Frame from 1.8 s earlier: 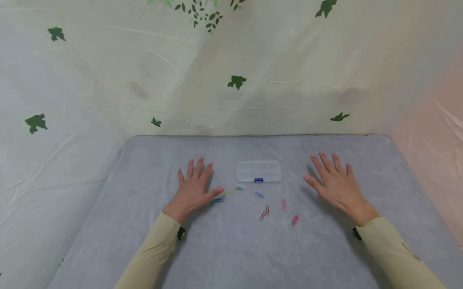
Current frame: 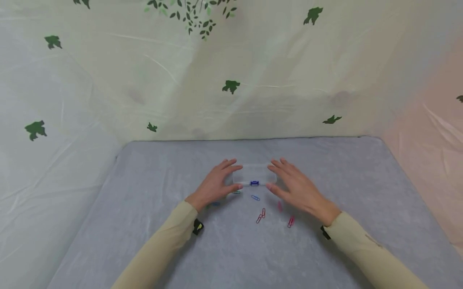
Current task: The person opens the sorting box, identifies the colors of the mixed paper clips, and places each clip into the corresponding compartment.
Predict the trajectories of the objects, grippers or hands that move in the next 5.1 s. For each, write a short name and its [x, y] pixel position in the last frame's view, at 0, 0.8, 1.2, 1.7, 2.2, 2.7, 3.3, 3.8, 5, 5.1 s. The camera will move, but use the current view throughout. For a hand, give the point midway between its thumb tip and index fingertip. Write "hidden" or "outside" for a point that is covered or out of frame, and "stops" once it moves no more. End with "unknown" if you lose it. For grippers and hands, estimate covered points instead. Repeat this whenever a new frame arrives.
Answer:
right hand: [269, 176] [258, 183] [258, 185] [258, 184] [258, 185] [258, 185] [258, 185] [258, 191] [268, 180] [270, 180]

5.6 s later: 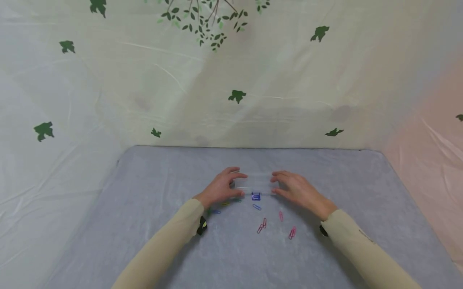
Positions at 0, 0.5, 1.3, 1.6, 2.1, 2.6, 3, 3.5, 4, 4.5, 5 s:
right hand: [272, 187] [274, 181] [277, 165] [276, 161] [277, 157] [275, 156] [275, 156] [278, 153] [282, 171] [288, 193] [294, 215]

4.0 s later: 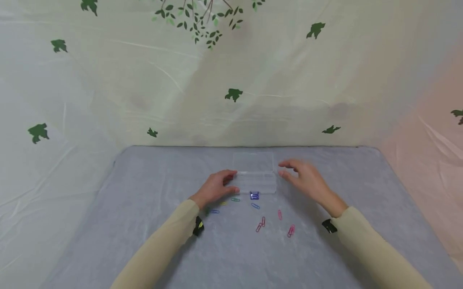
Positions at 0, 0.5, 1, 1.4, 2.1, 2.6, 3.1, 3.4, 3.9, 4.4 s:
pink paper clip: [293, 230] [293, 230] [293, 230] [293, 230] [292, 228] [294, 226] [291, 218] [287, 208] [277, 192] [269, 182]
right hand: [280, 169] [287, 191] [293, 213] [291, 224] [293, 229] [295, 229] [292, 217] [290, 209] [279, 195] [270, 184]

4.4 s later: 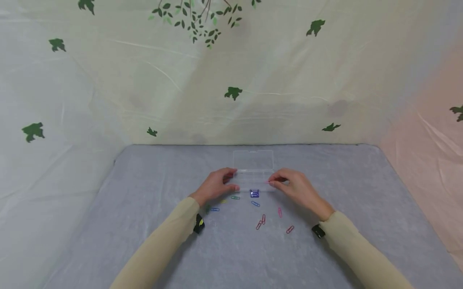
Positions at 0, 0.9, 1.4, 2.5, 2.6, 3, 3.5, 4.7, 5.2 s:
right hand: [270, 184] [268, 182] [271, 182] [280, 208] [281, 208] [282, 210] [283, 213] [284, 212] [285, 206]

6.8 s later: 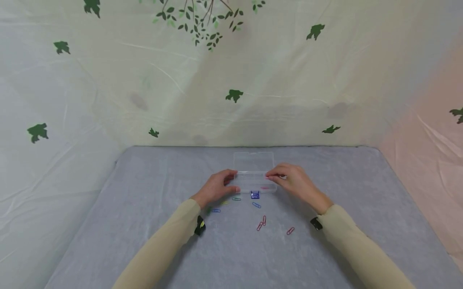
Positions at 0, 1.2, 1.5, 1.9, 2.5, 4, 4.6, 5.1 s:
pink paper clip: [268, 177] [266, 186] stops
red paper clip: [290, 231] [290, 231] [290, 231] [290, 231] [290, 231] [289, 232] [288, 227] [285, 204]
right hand: [268, 178] [268, 185] [275, 187] [281, 198] [287, 220] [288, 233] [290, 226] [288, 206]

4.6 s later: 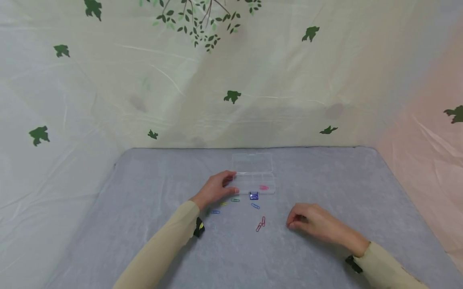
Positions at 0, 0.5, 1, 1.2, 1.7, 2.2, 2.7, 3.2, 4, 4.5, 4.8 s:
red paper clip: [288, 226] [284, 203] [279, 189] [277, 182] [271, 171] [268, 169] [268, 175] [267, 179] stops
right hand: [290, 225] [287, 205] [282, 192] [280, 185] [274, 173] [270, 171] [270, 177] [270, 175] [268, 190] [266, 204] [263, 212]

